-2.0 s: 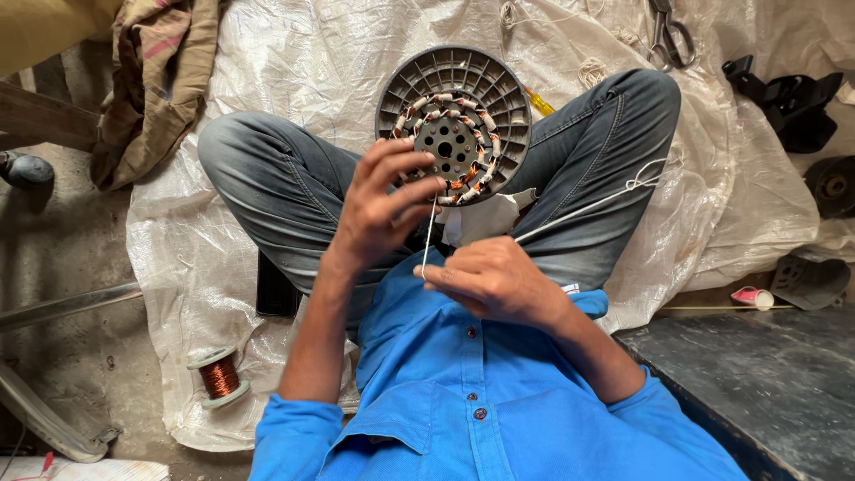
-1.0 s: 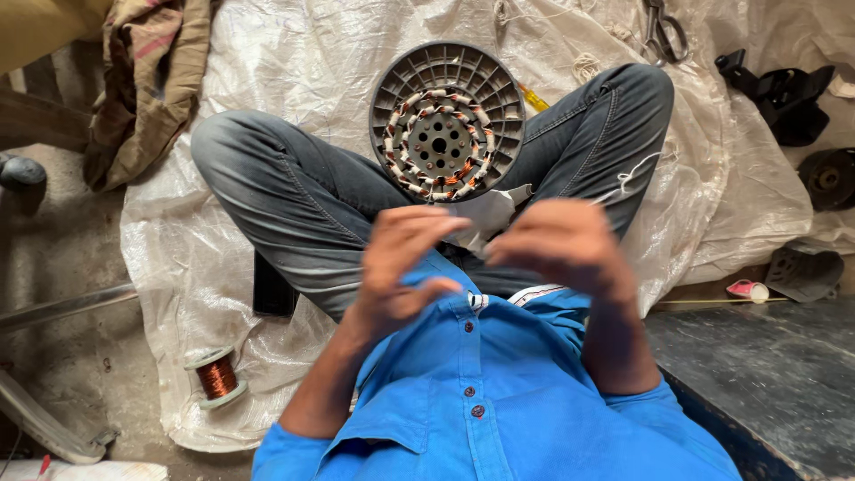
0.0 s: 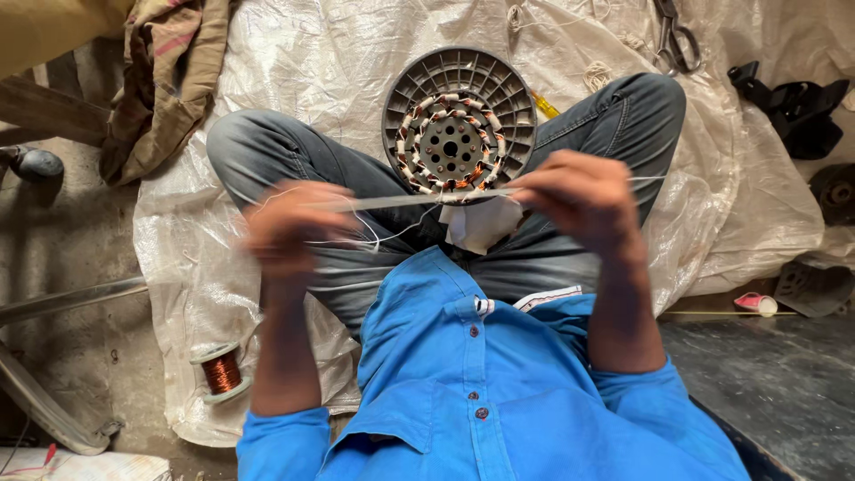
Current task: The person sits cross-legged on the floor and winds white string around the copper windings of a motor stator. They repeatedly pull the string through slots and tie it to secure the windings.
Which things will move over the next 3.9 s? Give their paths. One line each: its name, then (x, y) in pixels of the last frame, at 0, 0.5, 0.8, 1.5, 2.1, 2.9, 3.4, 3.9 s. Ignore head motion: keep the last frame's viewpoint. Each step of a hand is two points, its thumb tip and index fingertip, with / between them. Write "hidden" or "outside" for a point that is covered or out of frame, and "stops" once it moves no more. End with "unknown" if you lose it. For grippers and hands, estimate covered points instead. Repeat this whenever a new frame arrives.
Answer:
white string: (401, 202) (309, 216) (373, 244) (330, 223) (314, 209) stops
thin copper wire needle: hidden hidden (541, 196) (670, 122) (479, 220) (471, 176) (465, 163) (458, 160)
left hand: (321, 219)/(334, 220) (464, 275)/(462, 229) (374, 255)/(377, 260) (462, 305)/(450, 293) (472, 234)/(470, 220) (450, 219)/(428, 194) (433, 216)/(426, 206) (449, 202)/(436, 186)
right hand: (514, 199)/(518, 185) (471, 253)/(478, 238) (544, 199)/(545, 185) (692, 139)/(679, 126) (488, 227)/(491, 213) (499, 164)/(501, 151) (488, 149)/(485, 139) (468, 148)/(468, 137)

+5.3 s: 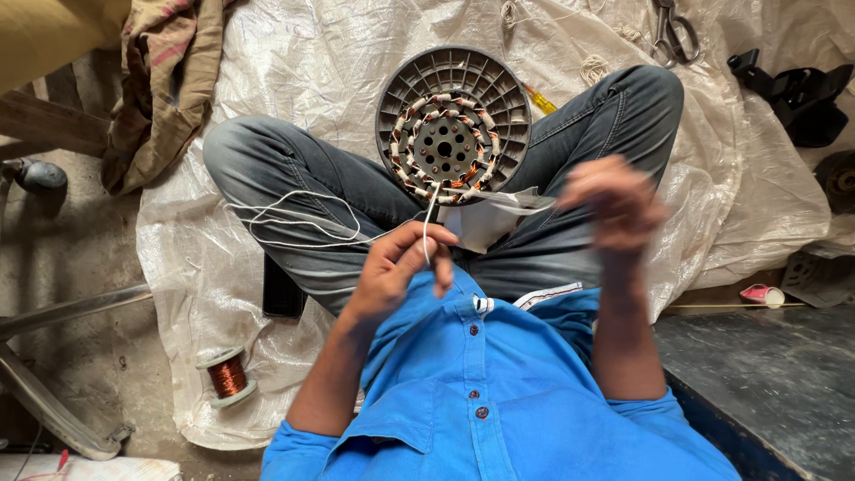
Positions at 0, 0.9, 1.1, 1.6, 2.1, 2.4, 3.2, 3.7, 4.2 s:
white string: (334, 224) (484, 186) (446, 221) (514, 181) (552, 179) (510, 185) (542, 174) (555, 169) (555, 170)
left hand: (436, 251)/(459, 247) (451, 248)/(457, 238) (461, 253)/(468, 242) (461, 260)/(469, 253) (440, 264)/(444, 251) (442, 250)/(458, 234) (429, 161)/(429, 144) (440, 196)/(435, 177) (444, 201)/(442, 178)
right hand: (611, 200)/(583, 194) (726, 146)/(775, 125) (529, 222)/(528, 199) (608, 163)/(641, 131) (725, 136)/(723, 130) (563, 176)/(573, 167) (448, 208)/(454, 200) (445, 168)/(454, 158) (454, 157)/(466, 142)

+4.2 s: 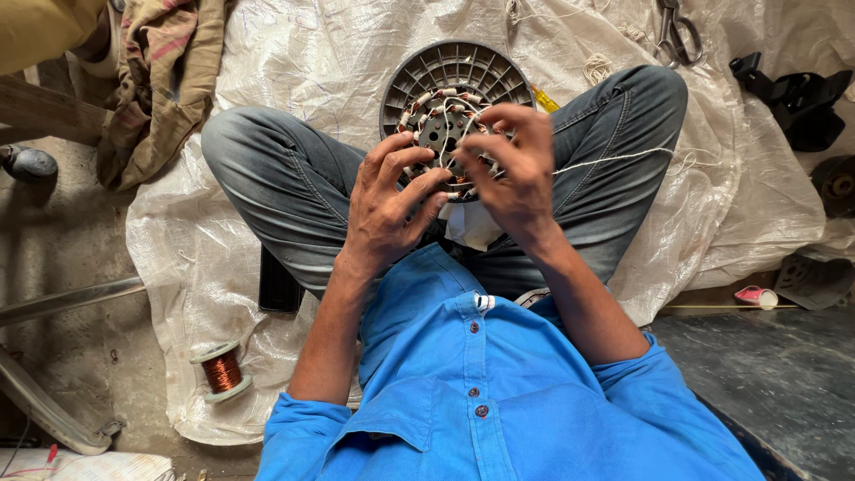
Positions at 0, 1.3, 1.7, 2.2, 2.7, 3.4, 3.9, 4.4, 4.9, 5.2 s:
white string: (561, 168) (587, 158) (627, 172) (613, 187) (610, 187) (612, 179) (515, 235) (620, 198) stops
yellow-handled screwdriver: (545, 100) (545, 100) (545, 100) (545, 100) (545, 100) (545, 100) (545, 100) (552, 128) (559, 155) (521, 208)
left hand: (447, 198)/(447, 174) (454, 207)/(446, 174) (457, 206)/(447, 174) (444, 185)/(445, 175) (444, 185)/(444, 175) (441, 184)/(438, 177) (462, 261)/(462, 249) (453, 212)/(443, 194) (468, 203)/(458, 174) (482, 201)/(464, 171)
right hand: (459, 153)/(472, 139) (698, 148)/(697, 154) (525, 185)/(543, 153) (505, 203)/(508, 202) (463, 219)/(462, 212) (451, 118)/(461, 119) (556, 112)/(558, 121) (523, 71)/(522, 71) (528, 137)/(537, 120) (511, 213)/(507, 186)

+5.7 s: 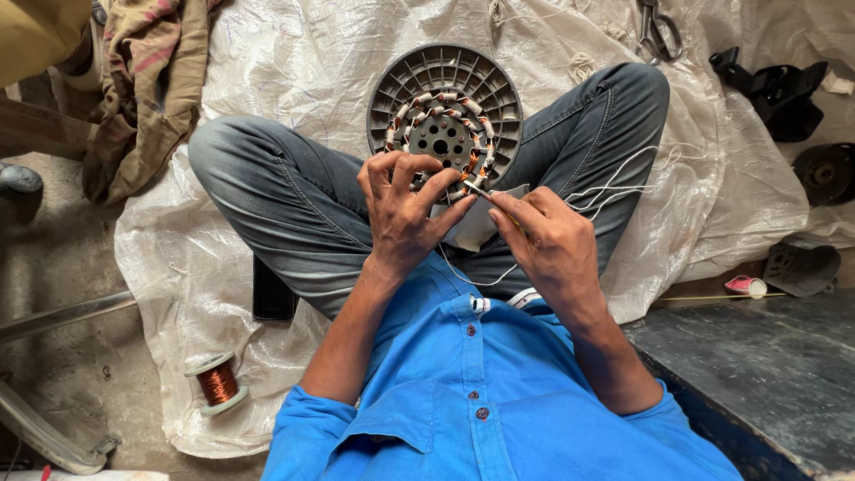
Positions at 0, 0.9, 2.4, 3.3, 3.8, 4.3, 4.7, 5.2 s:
white string: (608, 191) (608, 191) (608, 191) (608, 191) (600, 202) (594, 200) (590, 202) (591, 212)
yellow-handled screwdriver: (500, 203) (496, 210) (497, 207) (528, 59) (539, 91) stops
left hand: (471, 201)/(455, 176) (467, 203)/(453, 159) (463, 200)/(448, 165) (444, 198)/(433, 164) (438, 214)/(433, 204) (460, 224)/(461, 220) (460, 229)/(459, 227) (443, 192)/(424, 120)
right hand: (491, 213)/(492, 193) (477, 202)/(486, 187) (471, 197)/(480, 179) (517, 67)/(518, 43) (464, 240)/(465, 210) (476, 243)/(475, 225) (465, 264)/(460, 260) (486, 300)/(463, 287)

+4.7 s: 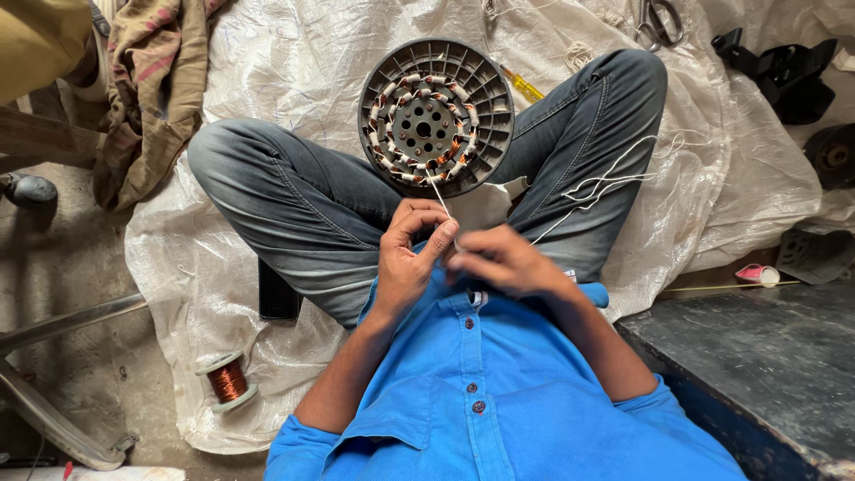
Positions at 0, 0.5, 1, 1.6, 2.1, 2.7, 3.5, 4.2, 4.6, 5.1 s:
white string: (581, 198) (580, 208) (572, 222) (537, 224) (559, 174) (370, 181) (277, 193) (308, 211) (319, 212) (304, 209)
thin copper wire needle: hidden hidden hidden hidden hidden hidden hidden (521, 182) (542, 200) hidden
left hand: (451, 227)/(450, 225) (432, 191)/(409, 120) (400, 198)/(424, 113) (431, 275)/(429, 270) (413, 251)/(411, 252) (265, 204)/(245, 182) (391, 244)/(401, 222) (435, 351)/(436, 341) (472, 329)/(472, 318) (462, 263)/(455, 233)
right hand: (457, 262)/(453, 258) (476, 298)/(452, 286) (444, 316)/(409, 303) (645, 186)/(633, 197) (457, 230)/(464, 223) (523, 186)/(531, 180) (461, 245)/(464, 230) (539, 162)/(539, 148) (585, 152)/(576, 136) (475, 249)/(468, 234)

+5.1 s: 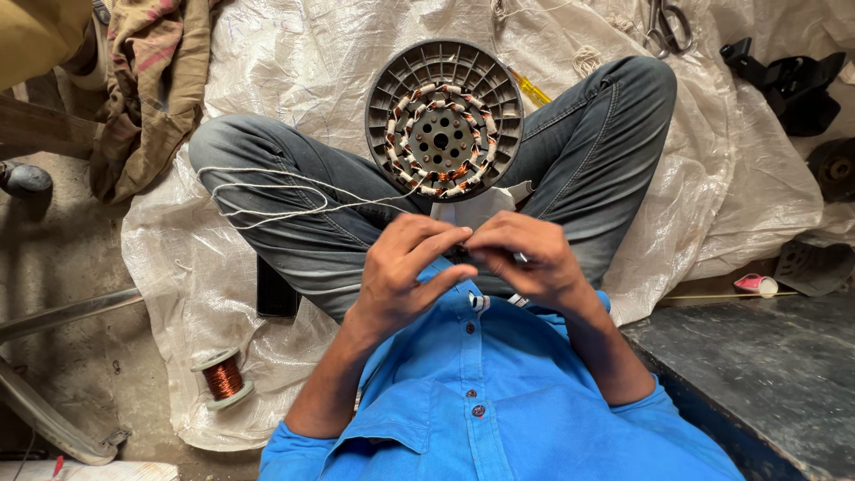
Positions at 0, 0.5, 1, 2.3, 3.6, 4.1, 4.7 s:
white paper sheet: (474, 208) (474, 208) (498, 206) (469, 217) (499, 213) (495, 213) (492, 206)
left hand: (466, 265)/(459, 235) (466, 258)/(466, 245) (482, 222)/(483, 216) (461, 236)/(445, 210) (492, 212)/(491, 186) (496, 206)/(491, 185) (483, 203)/(480, 189)
right hand: (478, 251)/(472, 236) (519, 190)/(513, 176) (517, 190)/(518, 186) (484, 212)/(489, 188) (507, 217)/(511, 203) (498, 215)/(501, 205) (493, 211)/(496, 203)

